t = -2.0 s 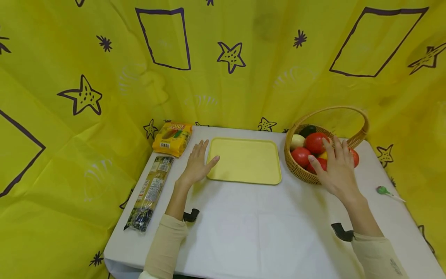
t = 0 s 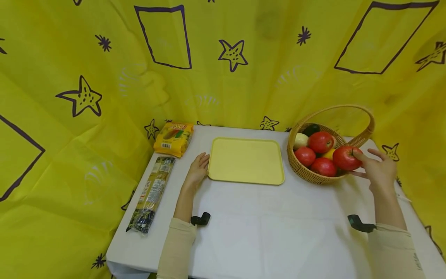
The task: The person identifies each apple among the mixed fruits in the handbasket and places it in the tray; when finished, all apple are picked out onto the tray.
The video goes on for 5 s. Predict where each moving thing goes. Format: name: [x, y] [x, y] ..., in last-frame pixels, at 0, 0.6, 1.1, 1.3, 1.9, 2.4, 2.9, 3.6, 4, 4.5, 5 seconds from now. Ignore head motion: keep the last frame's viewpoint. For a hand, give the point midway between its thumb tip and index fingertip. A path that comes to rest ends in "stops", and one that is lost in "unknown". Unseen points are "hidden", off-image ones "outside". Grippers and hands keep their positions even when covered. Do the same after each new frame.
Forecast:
red apple: [347, 158] [341, 155] [322, 147] [316, 147] [299, 141] [285, 139] [271, 137] [252, 135] [244, 133] [235, 133] [228, 138]
right hand: [363, 148] [359, 145] [341, 141] [334, 138] [314, 133] [299, 130] [282, 128] [261, 126] [252, 125] [243, 126] [236, 130]

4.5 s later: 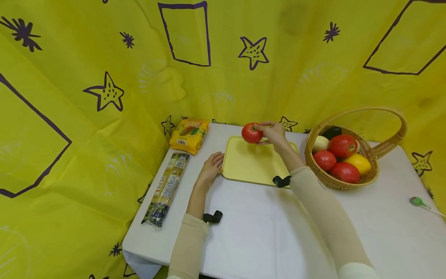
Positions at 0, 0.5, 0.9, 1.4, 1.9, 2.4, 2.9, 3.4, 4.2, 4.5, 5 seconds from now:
red apple: [252, 133] [244, 137] [240, 140] stops
right hand: [260, 125] [253, 130] [248, 133] [251, 132] [264, 126] [286, 124] [312, 127] [334, 130] [362, 131] [358, 134] [354, 138]

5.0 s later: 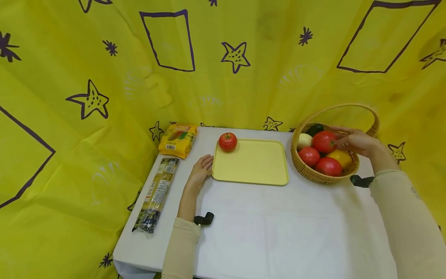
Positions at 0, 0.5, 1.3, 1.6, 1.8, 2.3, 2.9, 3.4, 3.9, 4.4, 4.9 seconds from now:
red apple: [325, 142] [325, 142] [325, 140] [323, 141] [320, 141] [311, 142] [293, 142] [277, 141] [267, 139] [260, 140] [255, 141]
right hand: [335, 135] [334, 136] [337, 134] [336, 135] [333, 135] [324, 137] [305, 136] [288, 134] [277, 134] [269, 136] [262, 138]

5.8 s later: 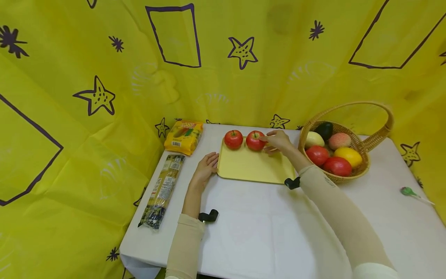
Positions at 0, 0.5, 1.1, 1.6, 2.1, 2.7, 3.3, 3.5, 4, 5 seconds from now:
red apple: [337, 167] [337, 167] [337, 167] [337, 167] [337, 167] [337, 167] [340, 166] [341, 166] [343, 160] [345, 147]
right hand: [267, 136] [279, 136] [305, 136] [324, 143] [344, 147] [346, 159] [341, 163] [344, 160] [349, 152] [353, 143]

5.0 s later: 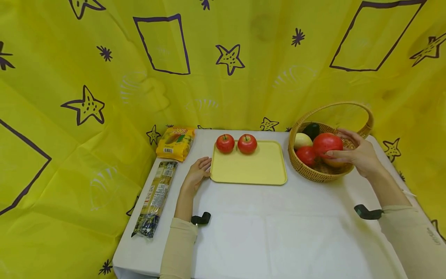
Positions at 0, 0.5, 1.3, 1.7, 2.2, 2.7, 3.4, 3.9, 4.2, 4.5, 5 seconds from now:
red apple: [328, 146] [322, 143] [307, 141] [301, 139] [287, 139] [278, 139] [262, 139] [248, 142] [242, 144] [237, 145] [229, 152]
right hand: [337, 142] [331, 139] [316, 139] [311, 138] [296, 138] [286, 135] [269, 134] [252, 139] [245, 142] [239, 142] [231, 148]

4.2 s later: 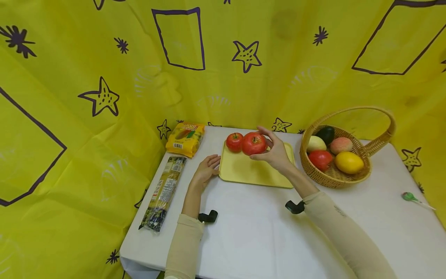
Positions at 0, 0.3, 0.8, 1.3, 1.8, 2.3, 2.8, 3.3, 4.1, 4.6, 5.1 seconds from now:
red apple: [254, 144] [248, 144] [240, 151] [234, 156] [232, 160] stops
right hand: [257, 142] [251, 142] [243, 148] [236, 153] [236, 158] [238, 155] [251, 147] [271, 140] [317, 135] [328, 139] [330, 146]

